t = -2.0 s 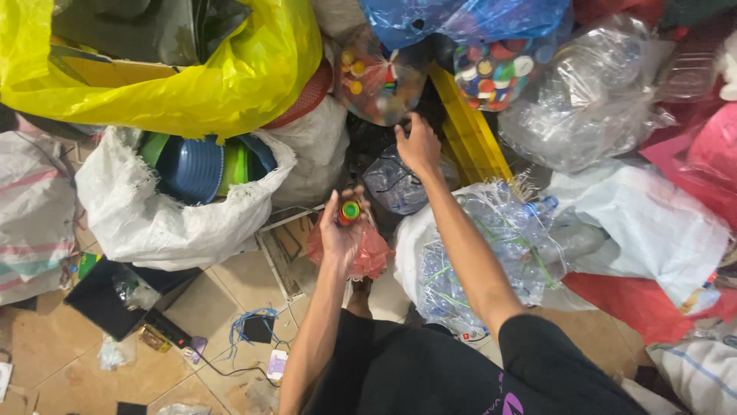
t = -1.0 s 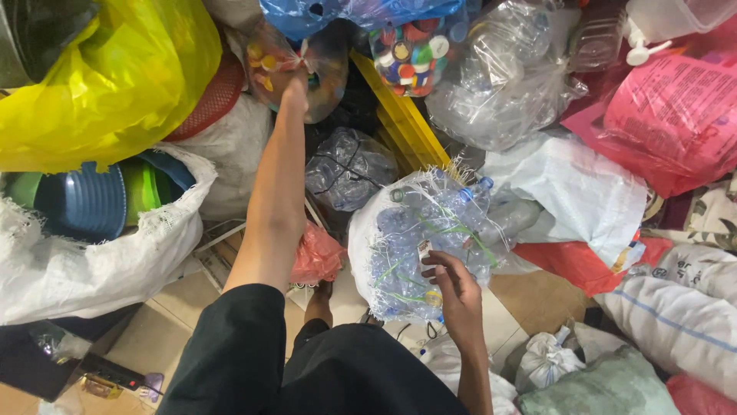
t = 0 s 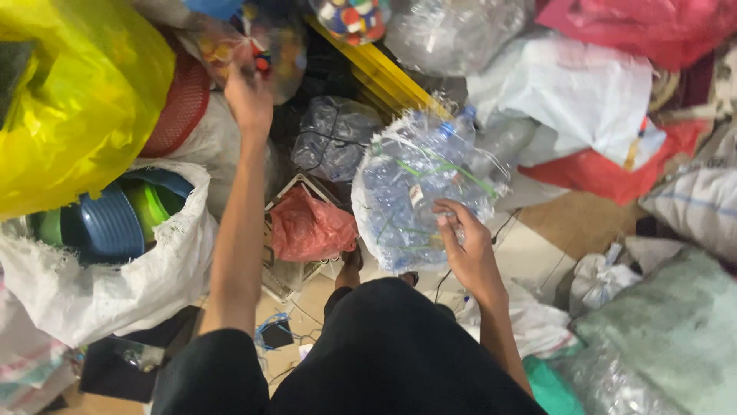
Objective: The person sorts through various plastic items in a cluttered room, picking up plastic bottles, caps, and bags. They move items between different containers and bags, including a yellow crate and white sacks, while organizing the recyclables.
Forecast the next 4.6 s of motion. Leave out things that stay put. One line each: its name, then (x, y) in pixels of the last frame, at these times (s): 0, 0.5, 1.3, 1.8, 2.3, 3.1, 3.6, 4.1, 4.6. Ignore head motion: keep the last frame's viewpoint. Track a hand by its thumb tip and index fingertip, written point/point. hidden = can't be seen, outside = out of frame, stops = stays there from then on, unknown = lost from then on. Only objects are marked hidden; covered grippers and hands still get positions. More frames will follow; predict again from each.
round pink plastic lid: hidden hidden (601, 254) (601, 254) (601, 254) (601, 254) (429, 251) (499, 247) (616, 384)
left hand: (257, 74)/(246, 57) (310, 253)/(295, 239) (607, 336)/(616, 293) (600, 293)/(606, 262) (587, 293)/(576, 259) (467, 290)/(460, 288) (449, 290)/(443, 286) (475, 291)/(470, 286) outside/(625, 388)
right hand: (442, 219)/(441, 203) (449, 278)/(467, 246) (588, 287)/(539, 263) (565, 309)/(581, 276) (584, 295)/(553, 263) (457, 272)/(468, 266) (423, 256)/(438, 249) (512, 249)/(491, 248) (641, 394)/(580, 352)

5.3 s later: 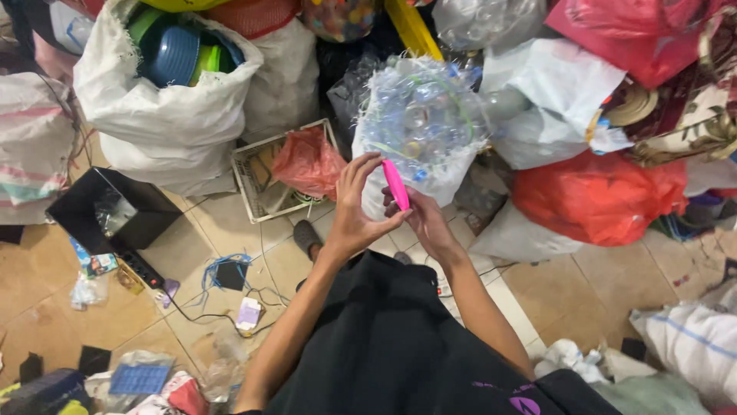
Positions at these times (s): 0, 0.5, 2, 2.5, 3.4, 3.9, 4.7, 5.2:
round pink plastic lid: (396, 186) (327, 160) (371, 6) (358, 15) (351, 34) (355, 51) stops
knotted clear bag of colorful caps: (341, 16) (341, 16) (354, 22) (357, 28) (361, 31) (371, 38) (363, 48) (375, 39)
left hand: (406, 214)/(377, 160) (305, 176)/(290, 112) outside (347, 7)/(344, 5) (351, 25)/(351, 23) (350, 78)/(351, 76) (332, 113)/(336, 115) (307, 120)/(315, 124)
right hand: (413, 192)/(388, 191) (331, 162)/(323, 159) outside (361, 2)/(365, 1) (357, 15)/(363, 15) (360, 45)/(361, 43) (371, 18)/outside (308, 61)/(312, 37)

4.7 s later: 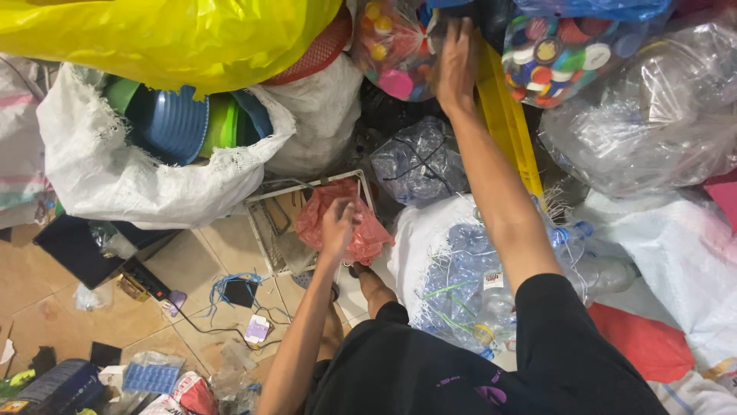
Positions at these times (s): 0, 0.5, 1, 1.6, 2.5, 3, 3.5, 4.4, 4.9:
black box holding clear plastic cups: (101, 242) (101, 242) (101, 242) (101, 242) (101, 242) (121, 256) (130, 256) (52, 317) (162, 336)
knotted clear bag of colorful caps: (403, 52) (420, 36) (420, 36) (420, 36) (420, 36) hidden hidden hidden hidden
left hand: (352, 202)/(357, 200) (319, 213)/(329, 205) (193, 342)/(225, 291) (248, 369)/(244, 358) (148, 316)/(154, 315) (117, 284)/(113, 290) (123, 280)/(119, 282) (17, 347)/(19, 345) (100, 338)/(95, 336)
right hand: (423, 64)/(450, 22) (328, 143)/(337, 107) (282, 287)/(280, 256) (236, 391)/(227, 381) (148, 289)/(152, 280) (165, 266)/(173, 246) (171, 259)/(182, 252) (124, 320)/(139, 323) (208, 373)/(215, 382)

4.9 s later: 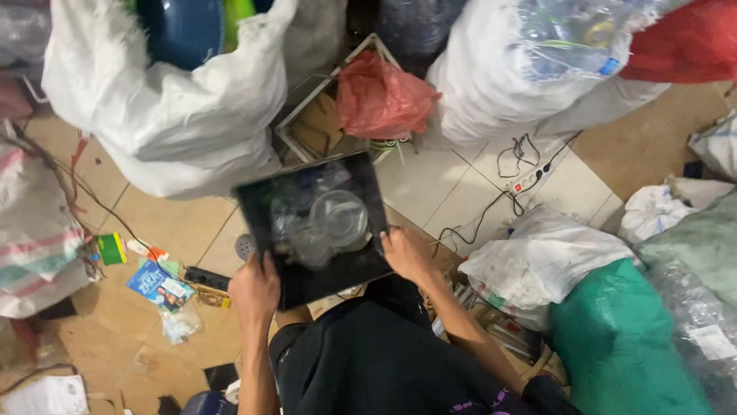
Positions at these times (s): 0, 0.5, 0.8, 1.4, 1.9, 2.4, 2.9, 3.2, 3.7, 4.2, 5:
black box holding clear plastic cups: (317, 227) (380, 136) (366, 65) (338, 51) (307, 103) (302, 134) (304, 133) (307, 128) (314, 127) (316, 120) (320, 145)
small red plastic bag: (383, 98) (383, 98) (383, 98) (383, 98) (383, 98) (383, 98) (389, 71) (372, 74) (428, 92) (421, 70) (345, 58)
left hand: (267, 255)/(261, 265) (315, 132)/(306, 140) (310, 58)/(304, 48) (273, 37)/(267, 33) (240, 113)/(230, 110) (243, 153)/(235, 162) (246, 148)/(238, 159) (251, 148)/(244, 157) (256, 140)/(249, 147) (259, 140)/(253, 146) (252, 177)/(246, 174)
right hand: (380, 235)/(391, 247) (411, 187)/(418, 200) (383, 133)/(387, 139) (355, 120)/(357, 136) (385, 141)/(384, 148) (372, 144)/(373, 139) (391, 87)/(416, 60) (376, 103)/(382, 98) (428, 127)/(430, 117) (426, 104)/(425, 89) (349, 70)/(341, 56)

